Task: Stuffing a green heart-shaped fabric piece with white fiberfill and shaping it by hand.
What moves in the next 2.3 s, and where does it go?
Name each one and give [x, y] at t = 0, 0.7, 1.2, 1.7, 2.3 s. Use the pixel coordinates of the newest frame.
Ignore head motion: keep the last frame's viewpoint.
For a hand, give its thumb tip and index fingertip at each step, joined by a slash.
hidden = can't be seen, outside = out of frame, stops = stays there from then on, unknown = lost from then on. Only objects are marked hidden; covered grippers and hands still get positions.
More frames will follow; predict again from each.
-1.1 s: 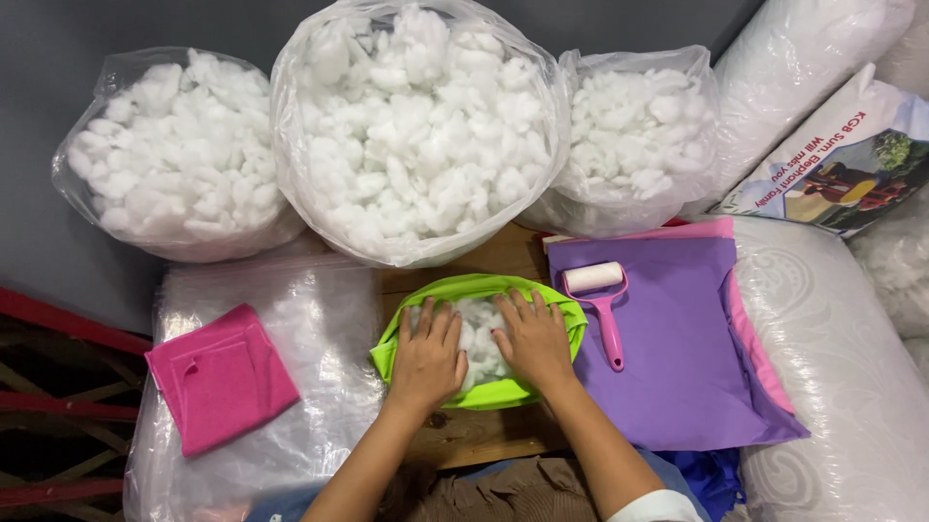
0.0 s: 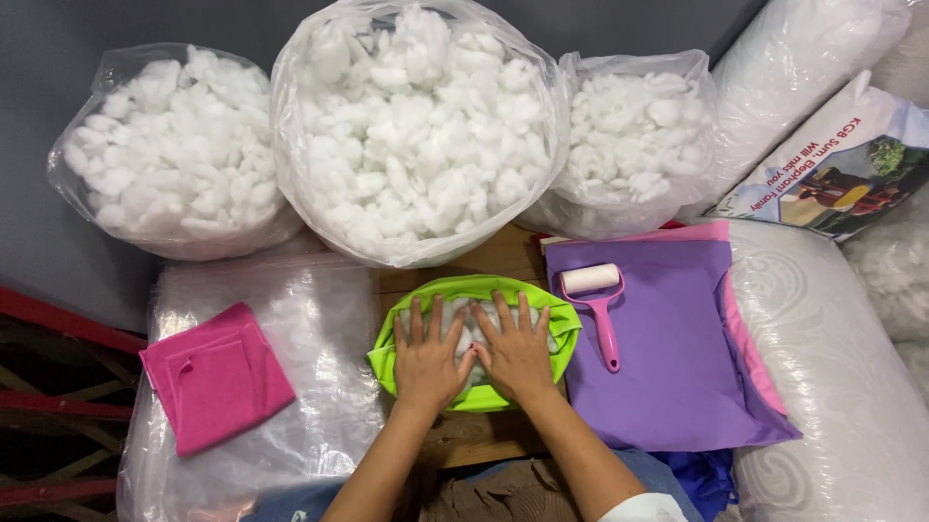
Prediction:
left hand: [473, 350]/[463, 312] [452, 212]/[448, 164] [431, 152]/[431, 154] [462, 325]/[474, 293] [466, 362]/[469, 329]
right hand: [476, 344]/[473, 306] [470, 207]/[470, 164] [459, 161]/[452, 155] [499, 318]/[481, 293] [480, 355]/[470, 322]

